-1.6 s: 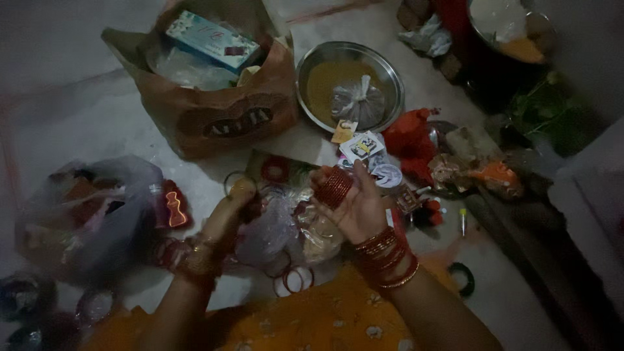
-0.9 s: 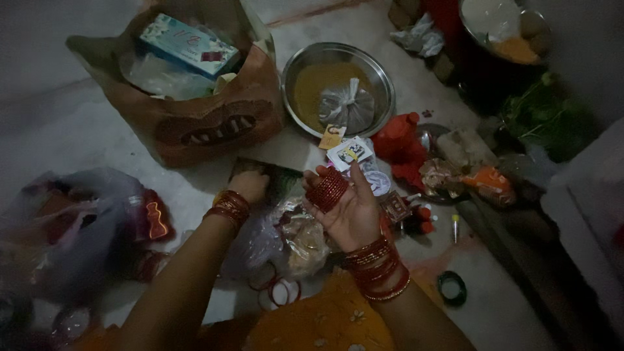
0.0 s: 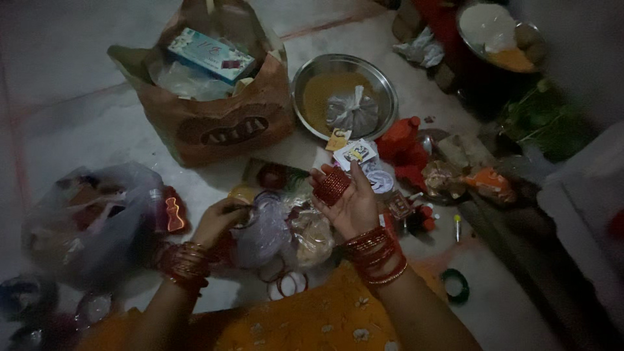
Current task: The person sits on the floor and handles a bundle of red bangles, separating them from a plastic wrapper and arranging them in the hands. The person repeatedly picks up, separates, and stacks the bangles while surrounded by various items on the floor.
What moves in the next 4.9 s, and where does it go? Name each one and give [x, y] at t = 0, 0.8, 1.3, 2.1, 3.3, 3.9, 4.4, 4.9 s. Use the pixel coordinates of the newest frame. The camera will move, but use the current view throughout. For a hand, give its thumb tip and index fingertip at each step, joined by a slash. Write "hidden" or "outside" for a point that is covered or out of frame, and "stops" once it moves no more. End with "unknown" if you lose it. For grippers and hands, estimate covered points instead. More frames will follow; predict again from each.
stack of red gold-dotted bangles: [331, 185] [328, 182] [361, 165] [339, 181] [337, 189] [337, 186] [279, 233] [254, 257]
thin dark bangle: hidden hidden hidden [285, 240] [289, 172] hidden hidden hidden
left hand: [244, 209]/[249, 205] [261, 186]/[274, 181] [291, 187]/[297, 179] [267, 239]/[271, 214] [279, 188]/[288, 180] [294, 194]/[301, 187] [238, 250]/[244, 229] [200, 237]/[251, 221]
right hand: [357, 162]/[326, 168] [354, 159]/[323, 164] [395, 148]/[363, 146] [364, 159]/[335, 164] [350, 173]/[334, 171] [349, 170]/[334, 168] [275, 250]/[271, 245] [262, 282]/[258, 268]

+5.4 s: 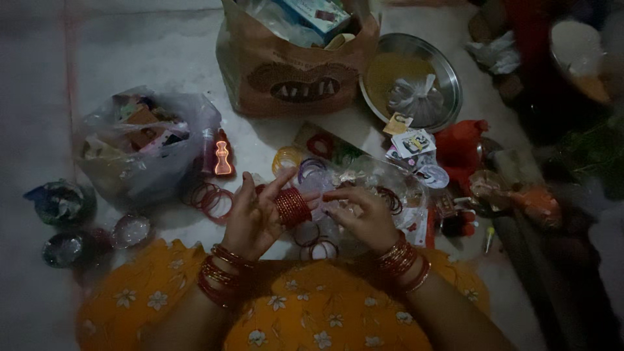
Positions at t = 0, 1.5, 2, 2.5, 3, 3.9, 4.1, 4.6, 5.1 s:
stack of red gold-dotted bangles: [292, 207] hidden hidden hidden hidden hidden hidden [261, 184] [263, 183]
bundle of plain red bangles: hidden [268, 202] [277, 201] [273, 201] [273, 197] [318, 172] [310, 182] [297, 188] [296, 187]
translucent plastic wrapper: [314, 190] [306, 198] [293, 197] [292, 203] [300, 204] [318, 246] stops
left hand: [242, 172]/[297, 169] [249, 168]/[256, 160] [258, 171]/[264, 161] [265, 180]/[272, 169] [260, 177]/[265, 169] [303, 235]/[298, 227] [284, 194]/[289, 192] [278, 192]/[286, 186] [284, 198]/[287, 192]
right hand: [328, 213]/[328, 194] [326, 192]/[324, 182] [294, 223]/[300, 196] [296, 206]/[297, 192] [302, 194]/[305, 190] [340, 162]/[329, 169] [326, 175]/[312, 181] [306, 205]/[296, 194] [304, 207]/[297, 197]

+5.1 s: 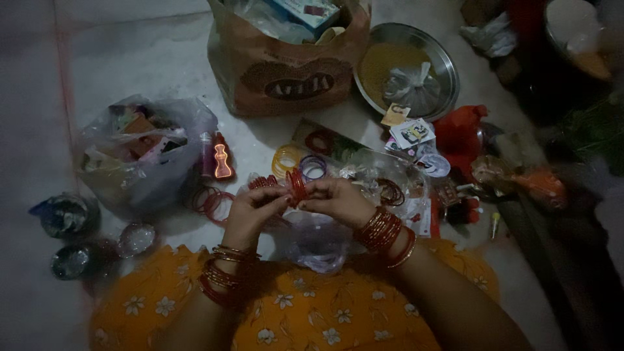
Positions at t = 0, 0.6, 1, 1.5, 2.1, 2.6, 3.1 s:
stack of red gold-dotted bangles: [262, 185] [262, 185] [262, 184] [261, 185] [249, 177] [263, 194] [277, 212]
bundle of plain red bangles: [295, 187] [296, 182] [298, 185] [296, 188] [288, 201] [295, 208] [298, 208]
left hand: [285, 198]/[287, 192] [287, 200]/[290, 195] [283, 197]/[284, 192] [279, 194]/[284, 190] [266, 188]/[267, 183] [276, 199]/[277, 200] [279, 202]/[282, 203]

